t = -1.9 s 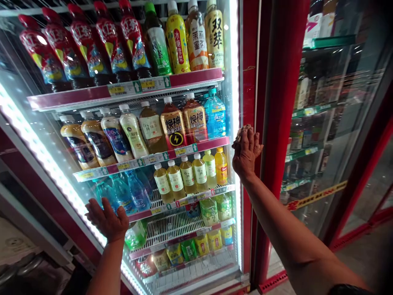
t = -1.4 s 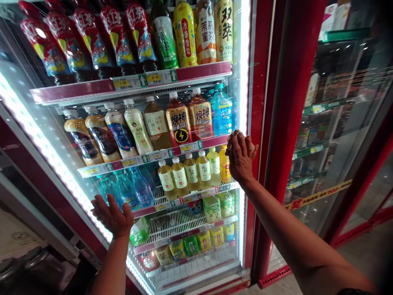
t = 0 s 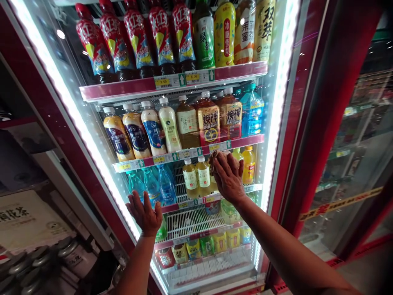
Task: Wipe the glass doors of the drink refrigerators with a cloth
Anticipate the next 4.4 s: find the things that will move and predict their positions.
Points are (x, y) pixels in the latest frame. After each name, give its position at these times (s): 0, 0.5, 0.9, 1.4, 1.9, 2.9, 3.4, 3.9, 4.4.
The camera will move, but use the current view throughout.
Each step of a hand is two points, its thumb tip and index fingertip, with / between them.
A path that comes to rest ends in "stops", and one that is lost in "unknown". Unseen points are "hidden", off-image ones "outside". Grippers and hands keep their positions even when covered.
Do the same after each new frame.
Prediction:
small brown cloth: (219, 160) (208, 158) (209, 153) (202, 154) (191, 158) (162, 173) (139, 183) (120, 185) (104, 182)
left hand: (158, 201)/(145, 192) (158, 202)/(146, 194) (158, 203)/(147, 195) (158, 205)/(147, 196) (155, 209)/(147, 200) (139, 205)/(120, 191) (143, 212)/(122, 197) (140, 223)/(124, 205) (94, 239)/(101, 231)
right hand: (217, 171)/(216, 156) (204, 169)/(205, 154) (204, 164)/(205, 148) (199, 166)/(196, 152) (188, 170)/(185, 156) (161, 182)/(150, 171) (143, 190)/(126, 181) (121, 194)/(103, 188) (112, 188)/(88, 184)

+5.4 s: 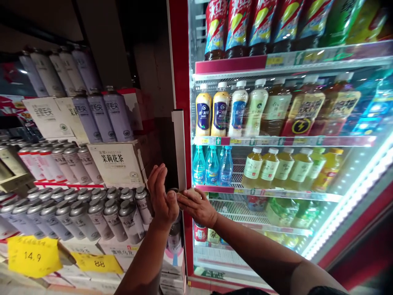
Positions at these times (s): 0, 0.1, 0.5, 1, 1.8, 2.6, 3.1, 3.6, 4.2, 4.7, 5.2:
small brown cloth: (183, 197) (184, 195) (178, 139) (196, 137) (213, 132) (255, 135) (280, 134) (302, 136) (347, 139) (378, 138) outside
left hand: (171, 193)/(165, 168) (172, 193)/(166, 168) (186, 186)/(177, 161) (208, 182)/(190, 152) (212, 155)/(192, 136) (216, 152)/(202, 137) (214, 152)/(202, 137) (214, 152)/(200, 138) (212, 153)/(197, 139) (208, 154)/(195, 140) (210, 155)/(198, 140)
right hand: (185, 208)/(176, 206) (185, 203)/(175, 200) (176, 150)/(166, 142) (188, 147)/(181, 137) (210, 146)/(203, 133) (248, 148)/(244, 133) (267, 147)/(278, 131) (290, 150)/(310, 133) (327, 152)/(351, 135) (353, 152)/(381, 134) (391, 147)/outside

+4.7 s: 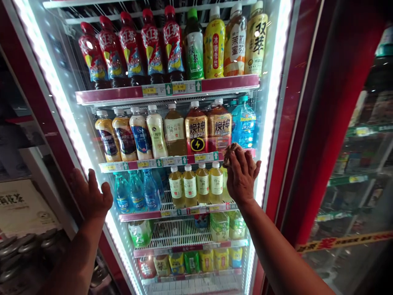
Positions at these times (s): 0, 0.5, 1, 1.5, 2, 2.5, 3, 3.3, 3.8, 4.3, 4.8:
small brown cloth: (235, 155) (259, 145) (277, 140) (270, 139) (263, 134) (244, 136) (233, 136) (211, 137) (189, 146) (171, 149) (147, 152)
left hand: (109, 183)/(90, 170) (109, 184)/(89, 170) (109, 185)/(89, 171) (109, 185)/(91, 172) (110, 186)/(92, 172) (112, 186)/(96, 172) (111, 187)/(97, 171) (112, 187)/(99, 172) (112, 188)/(89, 175) (110, 188)/(88, 177) (109, 189)/(86, 178)
right hand: (227, 168)/(231, 152) (252, 160)/(256, 143) (270, 154)/(274, 138) (266, 151)/(269, 134) (259, 147)/(261, 130) (242, 148)/(244, 131) (227, 149)/(230, 132) (209, 152)/(209, 136) (189, 159)/(186, 144) (169, 163)/(166, 146) (149, 163)/(139, 147)

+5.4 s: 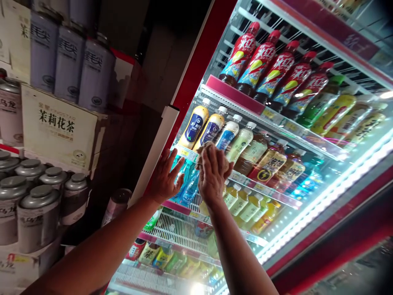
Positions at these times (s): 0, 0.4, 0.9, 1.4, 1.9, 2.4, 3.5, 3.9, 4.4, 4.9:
small brown cloth: (208, 152) (191, 146) (183, 147) (191, 126) (201, 113) (211, 130) (271, 157) (286, 169) (295, 181) (313, 190)
left hand: (182, 174)/(185, 158) (179, 180)/(177, 158) (180, 187)/(169, 159) (187, 177)/(175, 144) (192, 162)/(179, 130) (208, 147)/(204, 113) (206, 145)/(205, 119) (206, 146)/(205, 119) (208, 146)/(205, 119) (204, 146)/(198, 118)
right hand: (205, 167)/(207, 151) (188, 162)/(186, 145) (172, 155)/(163, 141) (179, 136)/(172, 121) (189, 130)/(188, 111) (200, 143)/(201, 123) (249, 166)/(271, 152) (265, 177)/(292, 168) (278, 186)/(300, 176) (294, 194)/(319, 186)

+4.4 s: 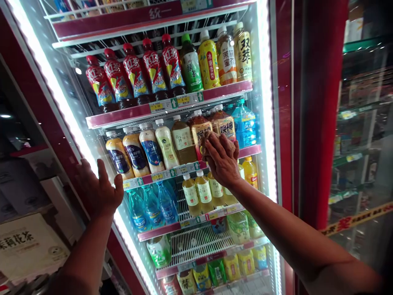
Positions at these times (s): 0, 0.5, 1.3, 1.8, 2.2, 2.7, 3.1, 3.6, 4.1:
small brown cloth: (212, 145) (234, 140) (271, 119) (274, 115) (269, 110) (255, 112) (243, 118) (229, 118) (212, 121)
left hand: (123, 174)/(100, 158) (122, 176)/(98, 160) (124, 176)/(98, 160) (123, 175)/(98, 161) (124, 179)/(100, 160) (125, 177)/(111, 163) (124, 177)/(109, 162) unknown
right hand: (209, 157)/(207, 140) (229, 152)/(230, 134) (267, 133)/(271, 113) (269, 126)/(273, 106) (264, 124)/(267, 103) (250, 125)/(251, 105) (238, 130)/(237, 109) (225, 130)/(223, 108) (207, 135)/(204, 114)

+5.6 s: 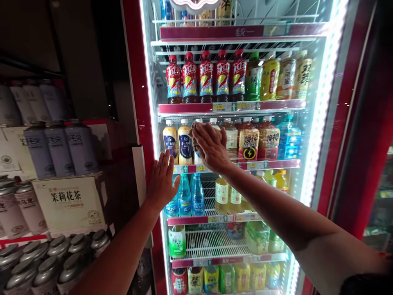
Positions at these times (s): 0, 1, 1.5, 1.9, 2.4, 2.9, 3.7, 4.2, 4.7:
small brown cloth: (203, 134) (161, 141) (150, 128) (142, 126) (144, 117) (162, 123) (192, 124) (206, 129) (226, 125)
left hand: (179, 174)/(175, 154) (164, 160)/(148, 136) (168, 168)/(148, 137) (167, 173)/(146, 138) (166, 158)/(148, 129) (171, 136)/(152, 113) (164, 141)/(156, 120) (171, 142)/(155, 122) unknown
right hand: (199, 146)/(193, 129) (157, 152)/(145, 140) (151, 143)/(138, 130) (146, 142)/(131, 130) (145, 136)/(133, 120) (158, 136)/(147, 118) (190, 136)/(184, 117) (203, 142)/(197, 124) (219, 140)/(215, 121)

